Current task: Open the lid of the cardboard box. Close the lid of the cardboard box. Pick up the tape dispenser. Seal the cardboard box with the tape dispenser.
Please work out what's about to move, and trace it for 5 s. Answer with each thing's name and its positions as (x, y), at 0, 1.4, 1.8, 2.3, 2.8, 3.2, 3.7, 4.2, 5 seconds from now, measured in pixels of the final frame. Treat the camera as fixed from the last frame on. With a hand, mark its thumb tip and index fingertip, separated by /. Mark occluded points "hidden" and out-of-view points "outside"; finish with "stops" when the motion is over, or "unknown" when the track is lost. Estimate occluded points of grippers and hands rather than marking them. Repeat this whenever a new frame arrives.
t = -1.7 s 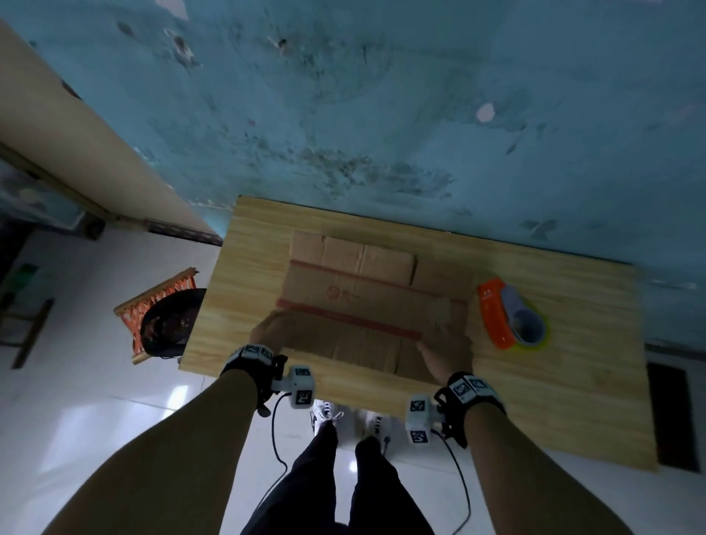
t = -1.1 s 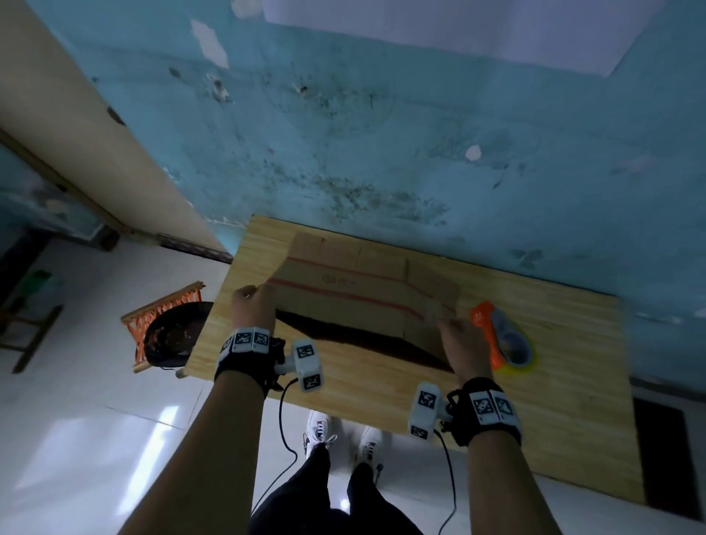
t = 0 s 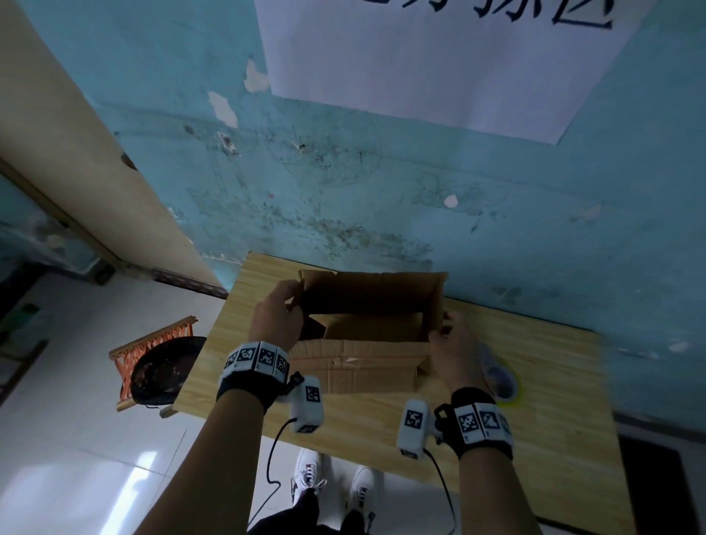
brown cardboard box: (366, 329) (360, 351) (360, 345) (358, 340) (359, 340) (359, 342) (340, 343) (339, 337) (339, 337)
orange tape dispenser: (499, 377) (499, 377) (499, 377) (480, 355) (485, 346) (405, 282) (305, 310) (298, 312) (294, 315)
left hand: (293, 308)/(302, 284) (345, 369)/(328, 324) (329, 351)/(325, 318) (328, 343)/(330, 315) (326, 342)/(329, 314) (322, 342)/(328, 317) (302, 332)/(307, 315) (282, 301)/(295, 307) (275, 300)/(293, 307)
right hand: (436, 333)/(439, 319) (407, 336)/(415, 353) (426, 336)/(430, 368) (469, 372)/(495, 375) (478, 359)/(487, 357) (418, 286)/(409, 295) (327, 310)/(331, 315) (317, 313)/(326, 315) (314, 315)/(328, 322)

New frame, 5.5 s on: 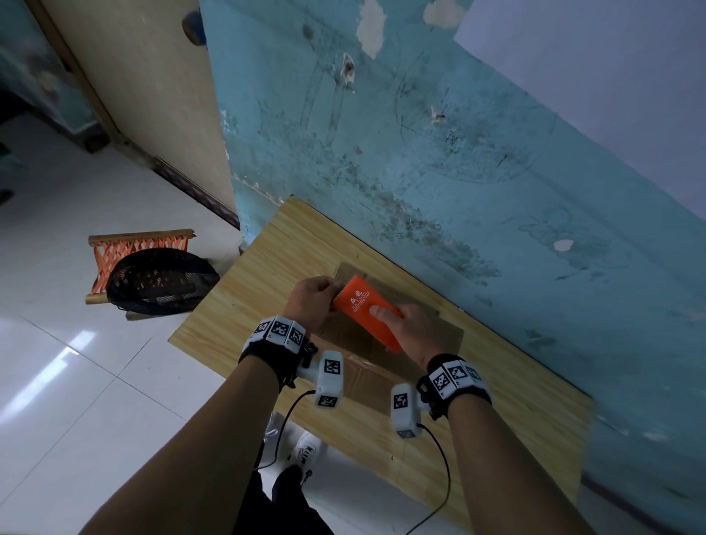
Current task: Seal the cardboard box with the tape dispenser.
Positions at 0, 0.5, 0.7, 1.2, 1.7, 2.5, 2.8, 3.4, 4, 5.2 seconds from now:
brown cardboard box: (382, 338) (382, 338) (382, 338) (382, 338) (382, 338) (382, 340) (382, 342) (383, 345) (389, 347) (384, 352)
orange tape dispenser: (368, 313) (366, 309) (367, 309) (366, 311) (368, 312) (367, 312) (367, 313) (376, 316) (423, 332) (433, 350)
left hand: (339, 280)/(346, 292) (305, 274)/(319, 274) (302, 272)/(317, 274) (316, 295)/(324, 299) (321, 301)/(319, 302) (322, 322)/(332, 293) (346, 338)/(339, 304) (346, 338)/(341, 285) (346, 336)/(355, 281) (380, 381)/(394, 297)
right hand: (369, 307)/(376, 316) (369, 302)/(375, 312) (370, 301)/(376, 311) (370, 304)/(377, 312) (370, 304)/(380, 311) (371, 304)/(380, 316) (370, 303)/(379, 315) (378, 303)/(387, 315) (423, 324)/(432, 330) (433, 340)/(449, 348)

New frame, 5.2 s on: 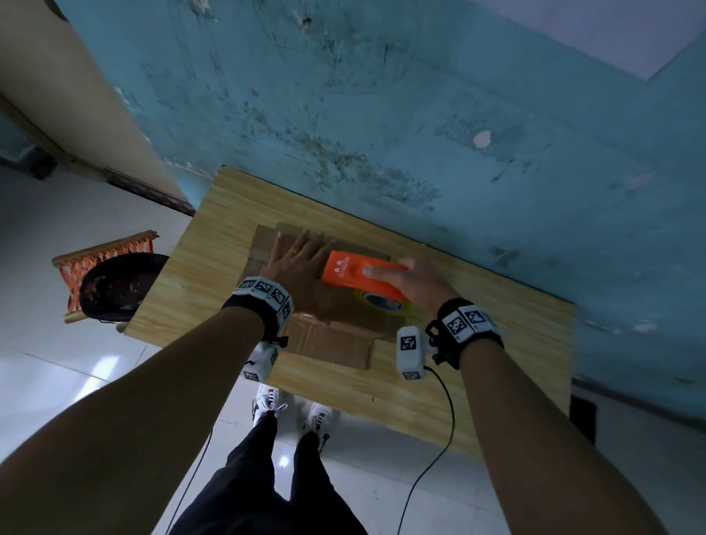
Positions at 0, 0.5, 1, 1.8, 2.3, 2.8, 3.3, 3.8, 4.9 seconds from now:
orange tape dispenser: (367, 279) (373, 281) (432, 298) (461, 304) (465, 309) (454, 313) (471, 322) (438, 318) (418, 310)
left hand: (333, 325)/(333, 240) (329, 325)/(338, 246) (330, 324)/(339, 242) (369, 334)/(371, 254) (400, 344)/(405, 266) (383, 345)/(400, 266) (384, 344)/(400, 264) (382, 343)/(397, 263) (382, 342)/(394, 263)
right hand: (365, 269)/(386, 275) (371, 273)/(389, 279) (430, 289)/(442, 300) (459, 297)/(465, 307) (463, 302)/(468, 311) (456, 312)/(454, 316) (466, 318)/(473, 328) (429, 313)/(449, 330) (403, 299)/(426, 310)

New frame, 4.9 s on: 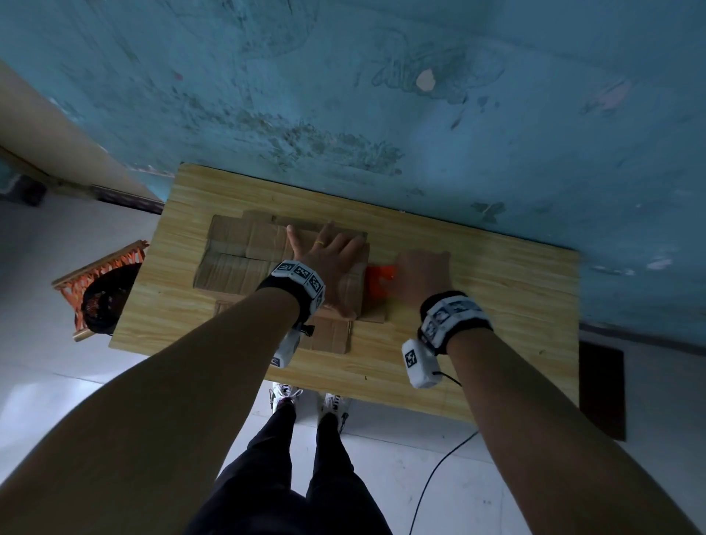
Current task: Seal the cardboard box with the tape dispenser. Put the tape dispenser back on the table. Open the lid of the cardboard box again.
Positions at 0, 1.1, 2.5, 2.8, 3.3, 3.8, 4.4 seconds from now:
brown cardboard box: (285, 278) (283, 278) (299, 275) (305, 257) (315, 272) (324, 275) (327, 257)
orange tape dispenser: (390, 282) (468, 308) (470, 324) stops
left hand: (358, 321)/(363, 237) (356, 320)/(358, 238) (209, 223)/(216, 250) (200, 239)/(211, 240) (186, 226)/(222, 256) (253, 307)/(225, 291) (225, 255)/(241, 274)
right hand: (378, 273)/(404, 282) (449, 317)/(454, 338) (384, 251)/(376, 268) (384, 282)/(386, 287) (430, 265)/(406, 291) (383, 322)/(391, 312) (398, 310)/(391, 311)

